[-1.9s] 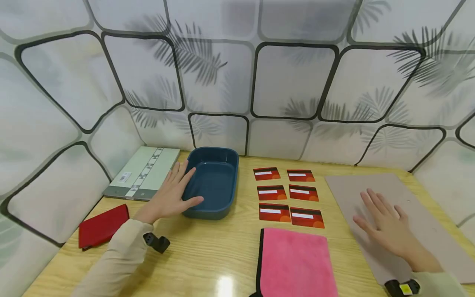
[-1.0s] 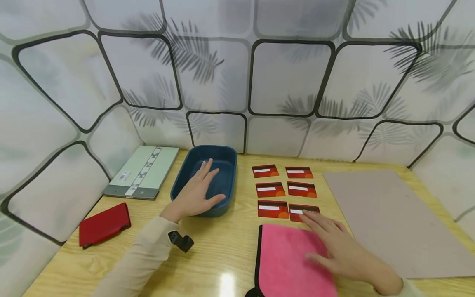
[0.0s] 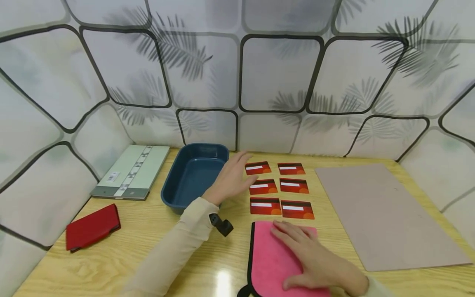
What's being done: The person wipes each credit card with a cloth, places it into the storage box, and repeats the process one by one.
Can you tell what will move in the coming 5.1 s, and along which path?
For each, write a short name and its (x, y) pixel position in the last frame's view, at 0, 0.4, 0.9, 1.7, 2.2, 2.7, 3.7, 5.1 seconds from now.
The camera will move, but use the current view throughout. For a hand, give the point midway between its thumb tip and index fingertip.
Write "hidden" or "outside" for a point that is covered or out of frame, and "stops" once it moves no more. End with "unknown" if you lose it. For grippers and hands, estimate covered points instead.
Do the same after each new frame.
pink cloth with black trim: (286, 258) (286, 258) (287, 260) (284, 257) (280, 259) (284, 262) (289, 253) (313, 190)
red credit card: (258, 167) (258, 167) (258, 167) (258, 165) (260, 167) (261, 167) (260, 168) (286, 164)
left hand: (255, 165) (263, 159) (267, 161) (259, 162) (260, 167) (260, 167) (260, 165) (281, 161)
right hand: (275, 256) (275, 256) (274, 257) (269, 244) (268, 240) (272, 245) (278, 228) (321, 167)

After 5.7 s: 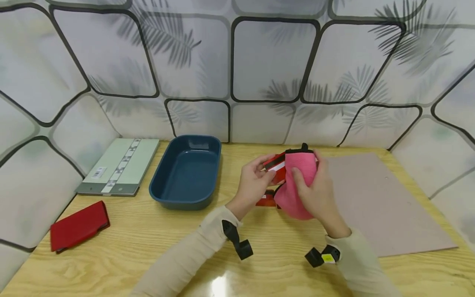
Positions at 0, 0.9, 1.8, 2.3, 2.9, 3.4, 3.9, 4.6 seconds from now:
pink cloth with black trim: (298, 183) (309, 183) (283, 183) (304, 174) (283, 183) (296, 178) stops
red credit card: (278, 167) (284, 169) (263, 170) (275, 165) (263, 164) (272, 166) stops
left hand: (276, 163) (276, 164) (264, 164) stops
right hand: (301, 159) (308, 158) (279, 159) (302, 150) (279, 158) (292, 153) (288, 155) (289, 155)

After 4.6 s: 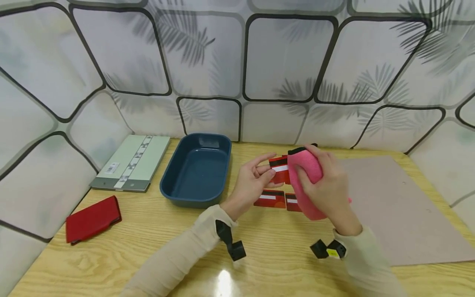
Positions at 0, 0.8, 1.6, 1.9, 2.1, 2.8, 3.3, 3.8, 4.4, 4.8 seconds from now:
pink cloth with black trim: (306, 181) (331, 174) (332, 174) (329, 174) (328, 174) (315, 179) (299, 187) (303, 185) (315, 180) (302, 186)
red credit card: (281, 169) (280, 162) (281, 155) (284, 158) (282, 155) (287, 165) (283, 166) (279, 167) (289, 169) (281, 170)
left hand: (277, 162) (266, 152) (270, 166) (271, 166) (272, 165) (275, 161) (281, 166) stops
right hand: (302, 156) (328, 146) (330, 145) (327, 147) (326, 147) (310, 153) (292, 161) (296, 160) (312, 154) (297, 160)

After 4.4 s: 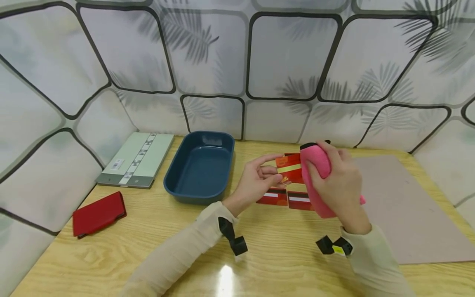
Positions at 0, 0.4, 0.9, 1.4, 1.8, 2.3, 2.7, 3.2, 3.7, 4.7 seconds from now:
pink cloth with black trim: (318, 178) (304, 184) (304, 184) (318, 178) (318, 177) (301, 185) (306, 180) (319, 176) stops
red credit card: (291, 167) (284, 168) (282, 168) (292, 167) (292, 167) (281, 167) (283, 167) (286, 161) (255, 144) (209, 148)
left hand: (283, 166) (283, 164) (284, 166) (283, 165) (283, 164) (282, 165) (282, 163) (275, 158) (241, 140) (201, 142)
right hand: (314, 152) (299, 158) (297, 159) (314, 152) (314, 152) (294, 161) (300, 156) (316, 150) (318, 149) (313, 150)

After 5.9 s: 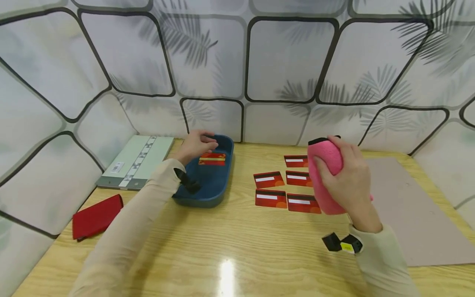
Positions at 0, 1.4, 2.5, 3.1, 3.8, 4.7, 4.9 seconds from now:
pink cloth with black trim: (327, 175) (339, 173) (338, 172) (335, 173) (327, 176) (311, 185) (310, 186)
red credit card: (297, 161) (297, 161) (297, 157) (304, 150) (306, 161) (292, 161) (289, 161)
left hand: (217, 140) (289, 157) (288, 156) (293, 148) (293, 160) (292, 164) (288, 166)
right hand: (324, 147) (337, 145) (335, 144) (332, 145) (323, 150) (303, 159) (302, 159)

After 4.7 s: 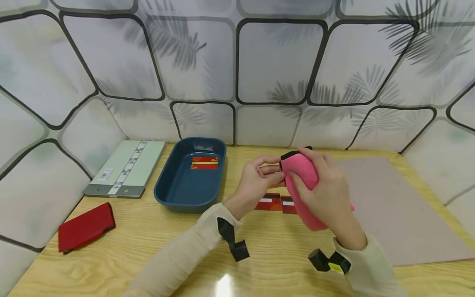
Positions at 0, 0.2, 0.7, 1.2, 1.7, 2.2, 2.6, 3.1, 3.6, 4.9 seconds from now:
pink cloth with black trim: (303, 188) (302, 189) (314, 182) (304, 187) (296, 192) (305, 188) (310, 185) (298, 191) (301, 190) (327, 181)
red credit card: (281, 167) (278, 167) (284, 174) (280, 175) (280, 177) (279, 178) (283, 178) (275, 180) (277, 180) (278, 173)
left hand: (284, 166) (281, 169) (272, 171) (273, 171) (276, 174) (273, 175) (272, 176) (272, 176) (271, 176) (260, 169)
right hand: (295, 162) (294, 162) (308, 156) (297, 161) (286, 168) (295, 163) (301, 160) (287, 168) (291, 165) (320, 153)

